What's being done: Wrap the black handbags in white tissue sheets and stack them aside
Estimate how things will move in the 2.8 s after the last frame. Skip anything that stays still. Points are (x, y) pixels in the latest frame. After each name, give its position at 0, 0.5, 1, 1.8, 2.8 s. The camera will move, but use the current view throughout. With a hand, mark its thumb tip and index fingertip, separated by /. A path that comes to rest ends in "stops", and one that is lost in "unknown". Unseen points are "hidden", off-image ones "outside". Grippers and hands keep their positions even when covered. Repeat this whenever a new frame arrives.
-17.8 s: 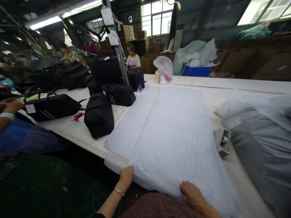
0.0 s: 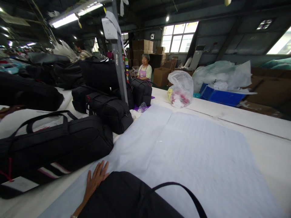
white tissue sheet: (191, 157) (187, 156) (179, 186) outside outside
left hand: (106, 176)/(108, 163) (105, 176)/(108, 164) (104, 180)/(106, 169) outside unknown

